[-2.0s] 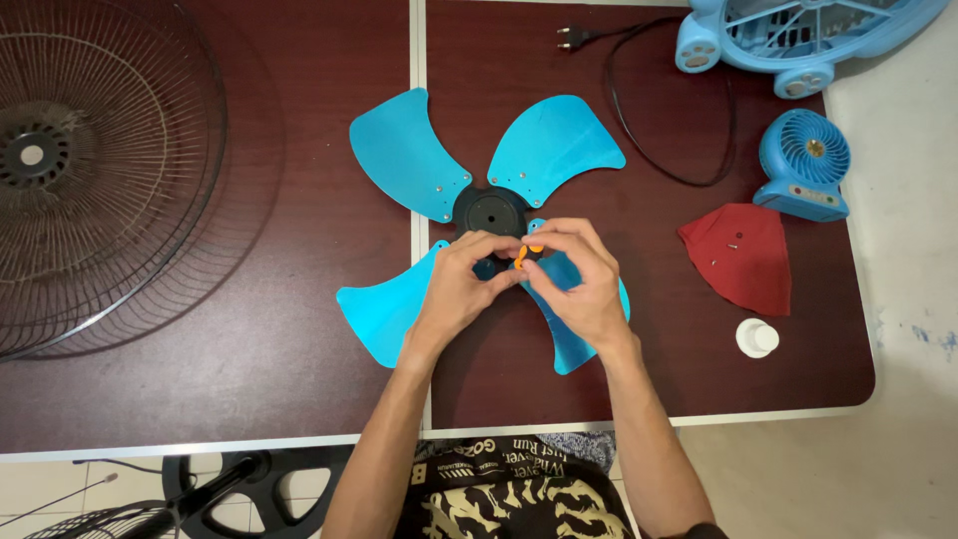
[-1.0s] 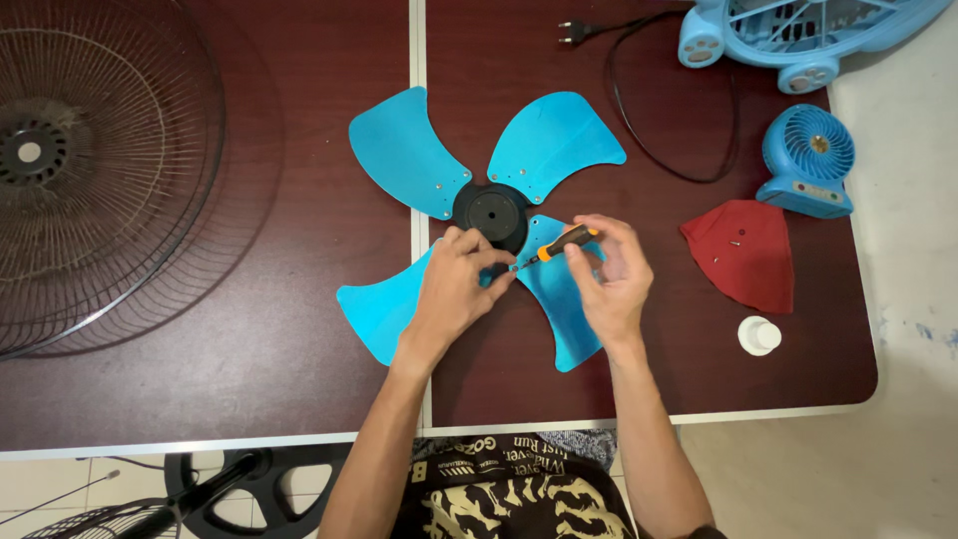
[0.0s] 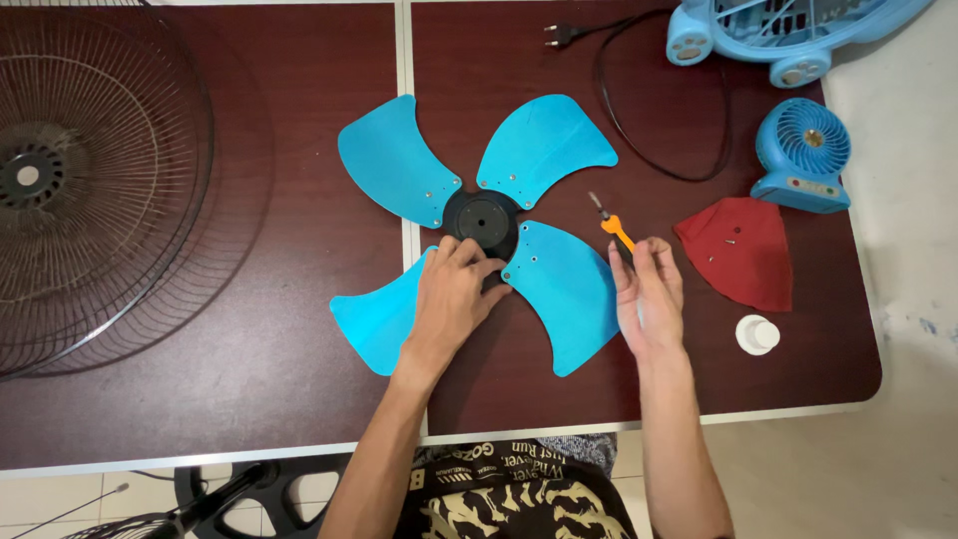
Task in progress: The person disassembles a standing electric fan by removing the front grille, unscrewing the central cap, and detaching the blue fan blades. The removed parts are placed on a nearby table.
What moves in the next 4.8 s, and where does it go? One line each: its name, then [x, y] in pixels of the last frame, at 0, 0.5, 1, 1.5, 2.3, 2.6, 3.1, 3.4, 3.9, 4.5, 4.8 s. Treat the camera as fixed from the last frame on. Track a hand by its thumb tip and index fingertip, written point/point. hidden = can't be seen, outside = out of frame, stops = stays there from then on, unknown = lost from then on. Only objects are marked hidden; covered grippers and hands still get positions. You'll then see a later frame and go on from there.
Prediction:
orange and black screwdriver: [615, 229] [645, 247] [635, 255] [648, 250] [647, 251] [642, 252] [640, 255] [645, 261] [658, 268] [626, 278] [627, 276]
single blue fan blade: [567, 295] [567, 295] [573, 298] [579, 296] [572, 293] [569, 293] [569, 297] [575, 302] [599, 311] [590, 308] [604, 308]
small metal screw: [506, 275] [506, 275] [506, 275] [506, 275] hidden hidden hidden hidden [515, 287] [537, 288] [539, 288]
left hand: [506, 291]/[504, 265] [504, 287]/[503, 263] [506, 287]/[505, 266] [516, 286]/[512, 261] [506, 277]/[505, 256] [503, 275]/[506, 259] [501, 276]/[504, 271] [503, 277]/[503, 269] [516, 293]/[514, 273] [530, 294]/[537, 280] [536, 291]/[536, 275]
right hand: [645, 245]/[644, 244] [660, 261]/[646, 237] [602, 267]/[626, 278] [608, 267]/[633, 280] [604, 266]/[633, 282] [603, 266]/[632, 284] [601, 269]/[631, 285] [610, 278]/[637, 291] [627, 287]/[651, 295] [613, 286]/[637, 289] [611, 283]/[632, 272]

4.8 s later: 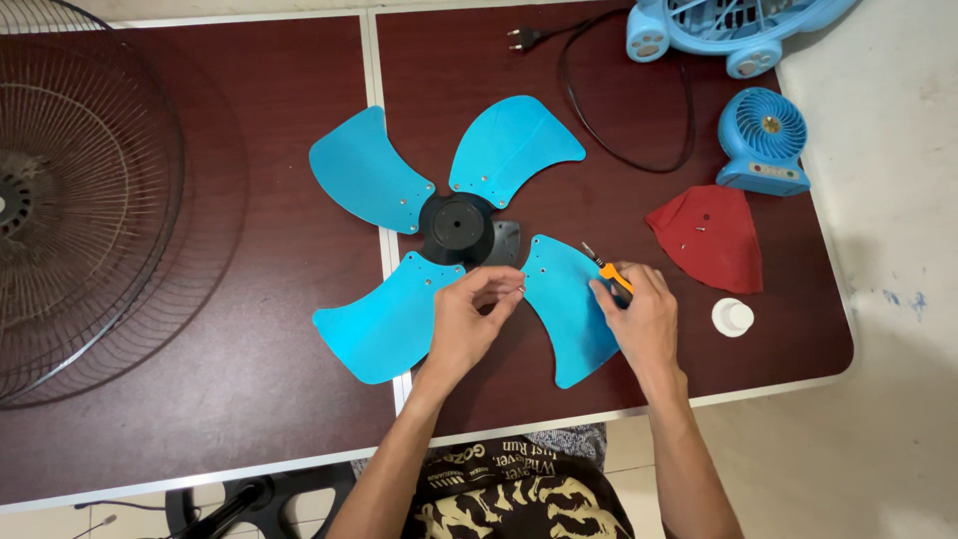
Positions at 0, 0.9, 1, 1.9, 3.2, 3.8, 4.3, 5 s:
orange and black screwdriver: [609, 274] [607, 277] [629, 272] [750, 222] [550, 261] [523, 263] [556, 252] [548, 271]
black fan hub with three blue blades: [457, 226] [457, 226] [457, 226] [457, 226] [457, 226] [482, 230] [463, 234] [466, 233]
small metal screw: [522, 289] [565, 292] [587, 288] hidden [706, 262] stops
left hand: [520, 292]/[519, 277] [565, 299]/[561, 272] [580, 293]/[580, 272] [680, 237]/[692, 226] [452, 256]/[452, 242] [436, 289]/[431, 266] [456, 295]/[451, 271] [480, 272]/[487, 253]
right hand: [594, 281]/[613, 269] [572, 295]/[603, 303] [591, 292]/[621, 300] [723, 234]/[732, 241] [529, 285]/[538, 285] [490, 299]/[517, 292] [562, 268]/[574, 248] [549, 265]/[550, 255]

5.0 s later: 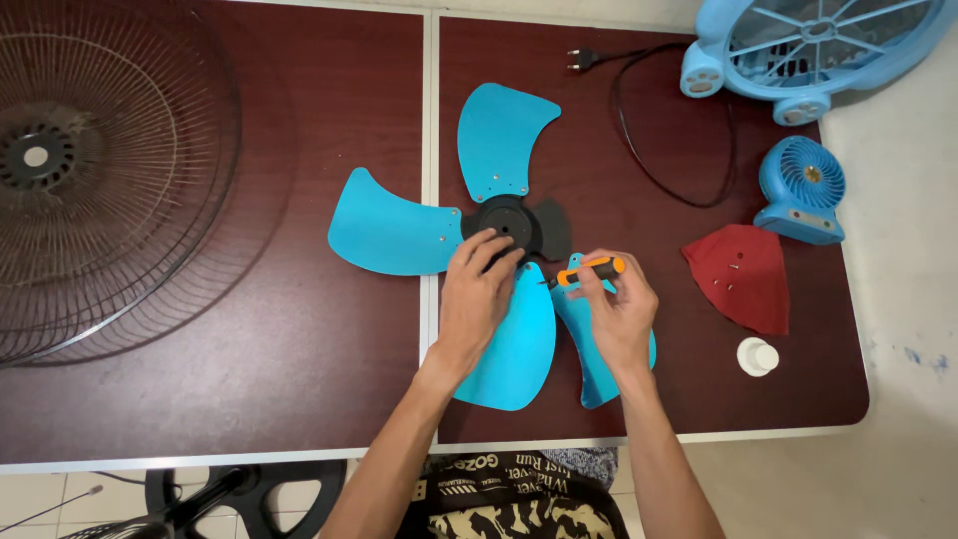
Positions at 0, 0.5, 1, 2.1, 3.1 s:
orange and black screwdriver: [581, 274] [563, 250] [561, 247] [545, 251] [538, 255]
right hand: [582, 268]/[583, 259] [557, 244]/[562, 233] [553, 243]/[560, 232] [534, 258]/[551, 229] [529, 259]/[538, 236]

